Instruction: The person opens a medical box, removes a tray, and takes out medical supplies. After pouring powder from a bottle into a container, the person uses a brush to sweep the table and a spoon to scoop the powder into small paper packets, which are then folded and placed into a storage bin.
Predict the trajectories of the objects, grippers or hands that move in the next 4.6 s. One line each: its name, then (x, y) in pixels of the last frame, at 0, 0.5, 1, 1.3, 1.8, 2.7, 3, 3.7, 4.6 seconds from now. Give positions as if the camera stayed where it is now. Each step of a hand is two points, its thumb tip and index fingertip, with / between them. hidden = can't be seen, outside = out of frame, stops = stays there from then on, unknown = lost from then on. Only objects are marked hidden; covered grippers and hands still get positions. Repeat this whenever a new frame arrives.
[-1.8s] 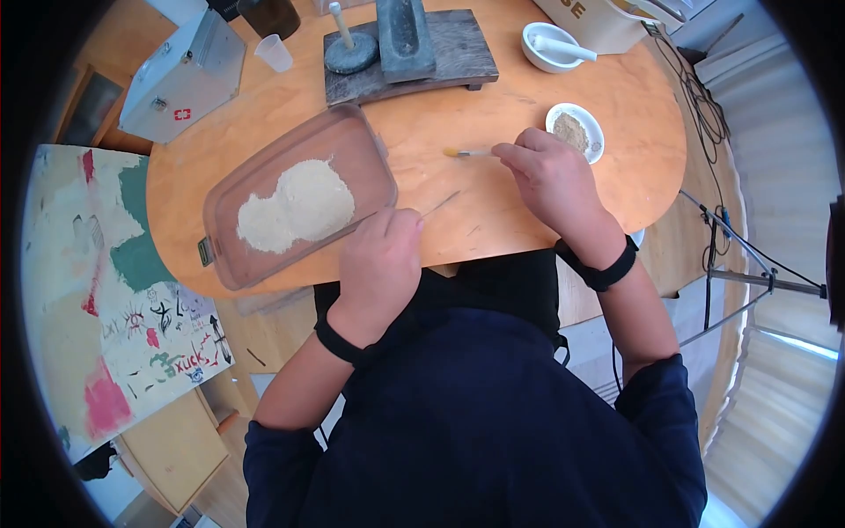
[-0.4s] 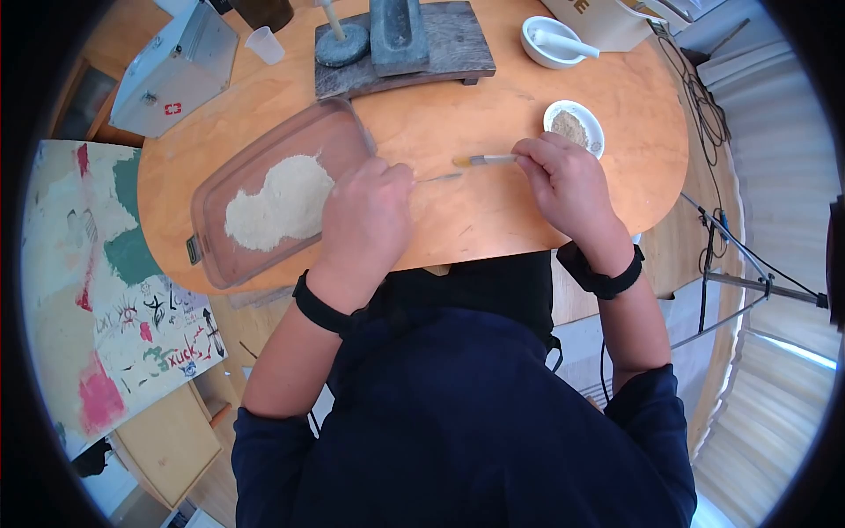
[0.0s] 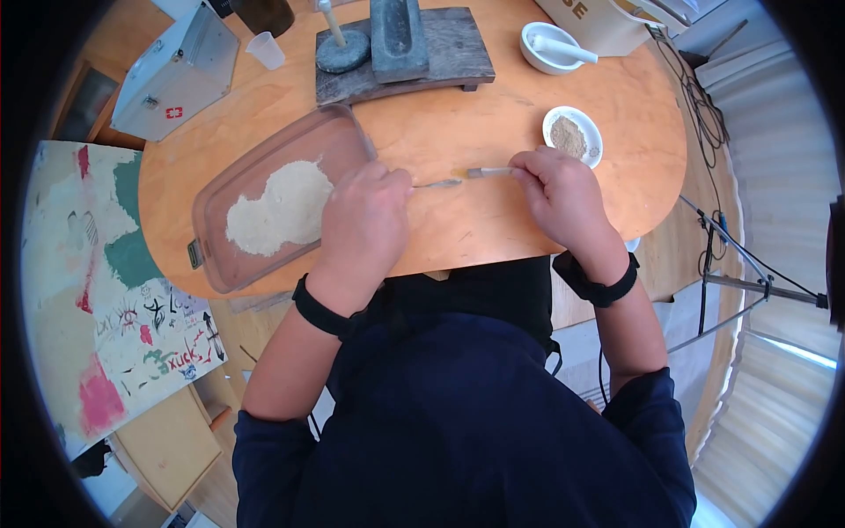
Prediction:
small wooden brush with yellow bristles: (502, 172) (508, 183) (510, 177) (505, 176) (506, 178) (451, 178) (436, 178) (452, 169) (513, 164)
thin metal spatula: (422, 186) (425, 188) (424, 190) (422, 190) (419, 189) (253, 238) (264, 262) (246, 273) (429, 218)
left hand: (402, 190)/(402, 190) (403, 196)/(399, 200) (403, 202)/(397, 205) (404, 200)/(401, 202) (403, 201)/(399, 199) (238, 256)/(239, 258) (246, 264)/(245, 267) (232, 280)/(233, 286) (415, 237)/(414, 231)
right hand: (523, 171)/(519, 168) (529, 185)/(525, 183) (525, 182)/(522, 179) (524, 179)/(520, 177) (527, 185)/(523, 182) (486, 183)/(481, 181) (468, 183)/(466, 181) (483, 174)/(481, 171) (534, 172)/(531, 166)

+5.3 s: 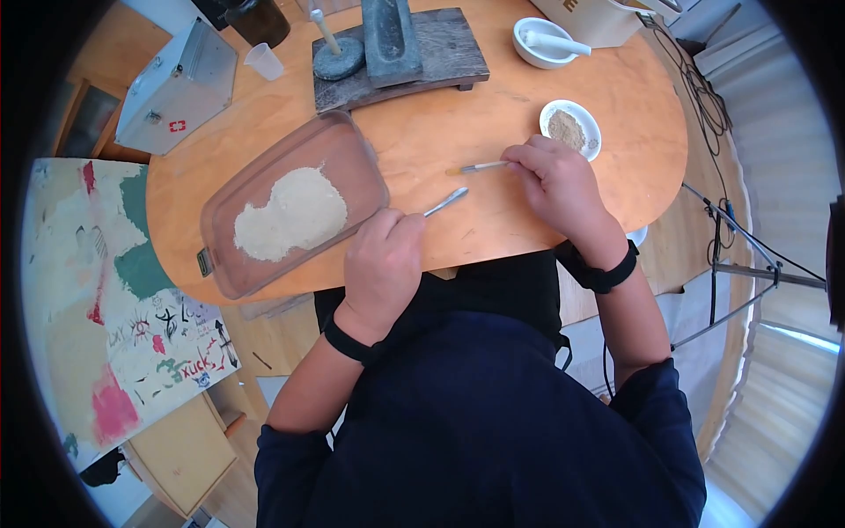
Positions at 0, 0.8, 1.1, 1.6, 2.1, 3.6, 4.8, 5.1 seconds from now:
small wooden brush with yellow bristles: (490, 165) (496, 178) (503, 171) (501, 177) (407, 186) (377, 182) (475, 41) (451, 43)
thin metal spatula: (434, 209) (429, 210) (430, 209) (427, 208) (284, 227) (212, 242) (305, 208) (307, 217)
translucent brown lid holding powder: (296, 205) (296, 205) (296, 205) (296, 205) (296, 205) (309, 212) (414, 176) (414, 176)
left hand: (417, 230)/(419, 222) (406, 232)/(414, 225) (408, 230)/(415, 223) (405, 229)/(412, 221) (269, 254)/(268, 249) (201, 261)/(208, 253) (279, 228)/(280, 228) (284, 241)/(288, 241)
right hand: (519, 164)/(513, 160) (523, 177)/(518, 174) (528, 174)/(523, 170) (527, 180)/(524, 175) (440, 186)/(432, 181) (398, 186)/(397, 182) (478, 55)/(489, 58) (459, 47)/(474, 49)

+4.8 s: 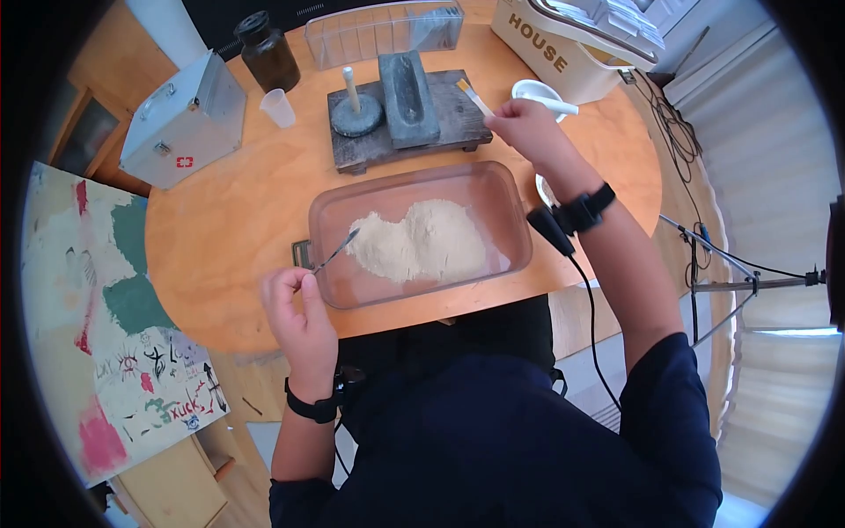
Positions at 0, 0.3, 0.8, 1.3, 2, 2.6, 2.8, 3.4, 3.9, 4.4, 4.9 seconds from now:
small wooden brush with yellow bristles: (482, 106) (459, 107) (463, 113) stops
thin metal spatula: (327, 260) (330, 268) (372, 241) (406, 236) (518, 231) (509, 234) (513, 221) stops
clear plastic divided organizer: (384, 34) (384, 34) (384, 34) (384, 34) (384, 34) (384, 34) (384, 34) (384, 34) (381, 32) (399, 35) outside
left hand: (308, 279)/(308, 279) (313, 291)/(315, 291) (385, 265)/(393, 257) (398, 257)/(416, 246) (306, 285)/(297, 266) (322, 291)/(300, 257) (330, 275)/(309, 244) (328, 303)/(309, 273) (301, 305)/(286, 290) stops
right hand: (485, 121)/(493, 122) (467, 112)/(479, 113) (410, 279)/(405, 283) (445, 253)/(441, 274) (547, 227)/(545, 222) (534, 239)/(534, 229) (537, 231)/(541, 212) (661, 87)/(653, 90) (447, 28)/(443, 10) (417, 32)/(411, 0) outside

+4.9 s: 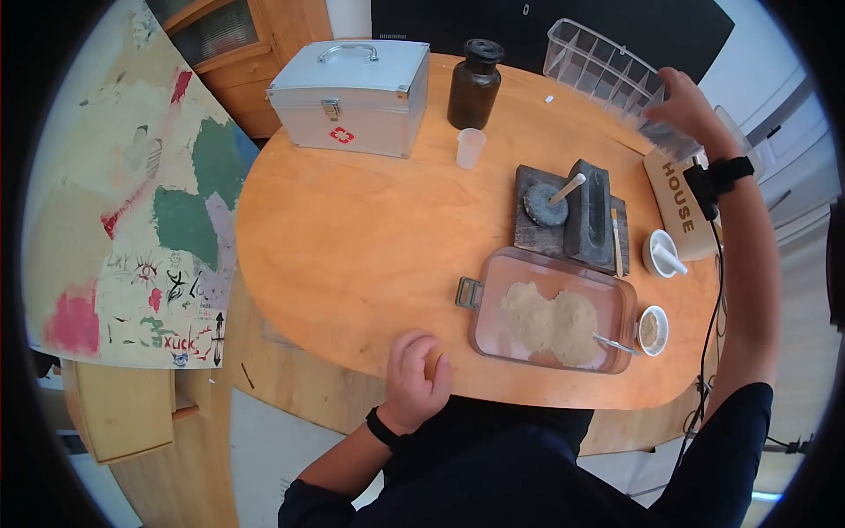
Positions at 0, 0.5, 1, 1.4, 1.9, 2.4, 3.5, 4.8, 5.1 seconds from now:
clear plastic divided organizer: (618, 84) (492, 99) (342, 174) (338, 168) (347, 159) stops
lidded tray of white paper packets: (726, 196) (726, 196) (726, 196) (726, 196) (726, 196) (726, 196) (724, 197) (488, 291) (312, 287)
left hand: (442, 357)/(433, 339) (439, 358)/(431, 343) (440, 360)/(433, 342) (445, 360)/(438, 343) (440, 360)/(437, 342) (427, 352)/(426, 334) (496, 349)/(502, 329) (324, 404)/(304, 330) (228, 325)/(225, 301)
right hand: (651, 112)/(659, 72) (545, 134)/(555, 56) (355, 200)/(368, 158) (391, 196)/(386, 178) (504, 251)/(519, 234) (756, 250)/(748, 253) (752, 244)/(750, 244) (629, 308)/(611, 308) (410, 320)/(405, 320)

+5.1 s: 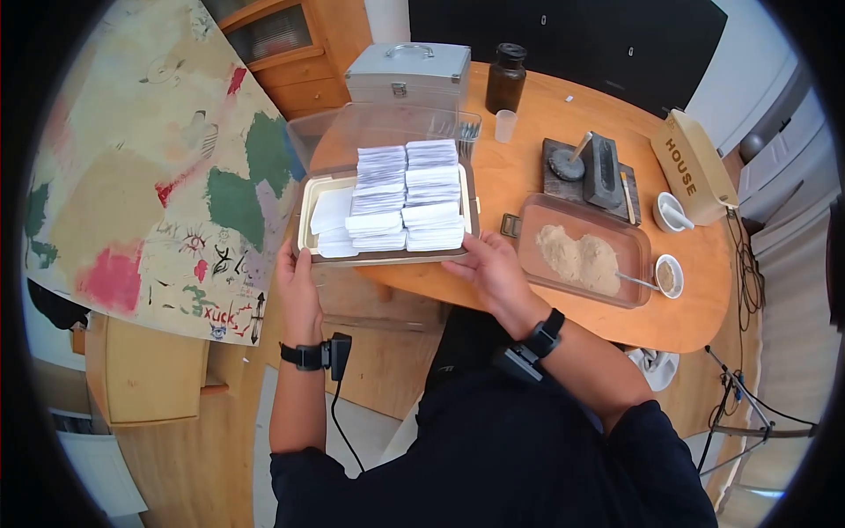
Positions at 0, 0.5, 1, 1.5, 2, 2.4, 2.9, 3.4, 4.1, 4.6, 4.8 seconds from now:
lidded tray of white paper packets: (387, 209) (393, 200) (439, 189) stops
cream bin labeled HOUSE: (692, 166) (692, 166) (692, 166) (700, 172) (710, 184) (746, 215) (709, 267) (532, 340) (478, 354) (468, 338) (474, 329)
metal spoon: hidden hidden hidden hidden hidden hidden hidden (641, 390) (585, 396) (573, 384) (569, 380)
left hand: (303, 246)/(300, 230) (318, 224)/(317, 210) (388, 282)/(379, 258) (497, 269)/(490, 243) (488, 268)/(481, 244) (503, 274)/(500, 244) (613, 239)/(606, 236) (434, 382)/(415, 325) (368, 407)/(356, 339) (376, 390)/(370, 316) (389, 380)/(382, 302)
right hand: (467, 230)/(462, 234) (450, 234)/(461, 252) (632, 242)/(640, 219) (730, 198)/(726, 206) (740, 221)/(735, 215) (779, 254)/(774, 254) (773, 318)/(773, 300) (655, 364)/(659, 336) (602, 381)/(612, 344) (610, 404)/(602, 384) (602, 399)/(592, 381)

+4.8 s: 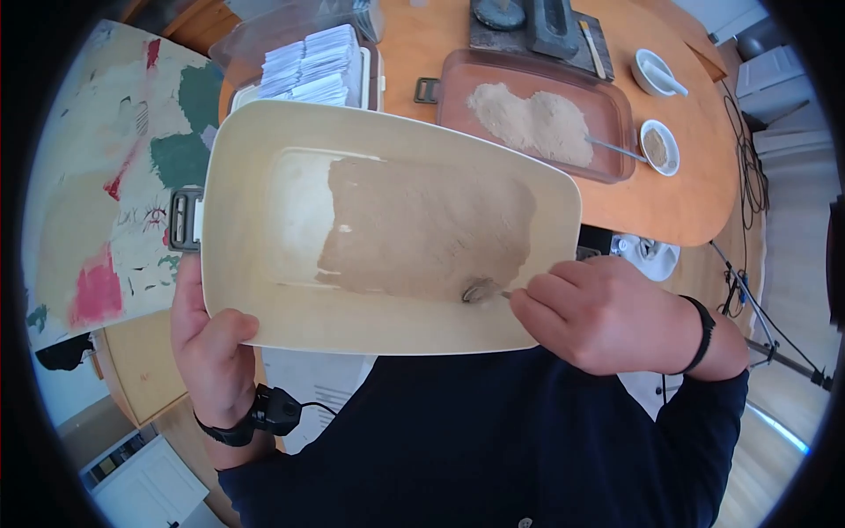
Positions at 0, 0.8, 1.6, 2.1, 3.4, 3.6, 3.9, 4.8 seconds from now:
cream bin labeled HOUSE: (389, 227) (390, 215) (393, 205) (393, 191) stops
metal spoon: (503, 293) (519, 212) (518, 203) (536, 162) (606, 81) (596, 91) (594, 92) (521, 157)
left hand: (243, 322)/(231, 230) (239, 313)/(221, 203) (226, 277)/(222, 189) (222, 234)/(234, 167) (218, 222)/(233, 150) (218, 226)/(230, 156) (217, 227)/(227, 156) (221, 234)/(221, 148)
right hand: (558, 322)/(538, 296) (542, 204)/(538, 206) (558, 179)/(556, 184) (578, 128)/(574, 139) (643, 69)/(637, 77) (626, 88)/(622, 94) (624, 114)/(620, 100) (591, 181)/(574, 162)

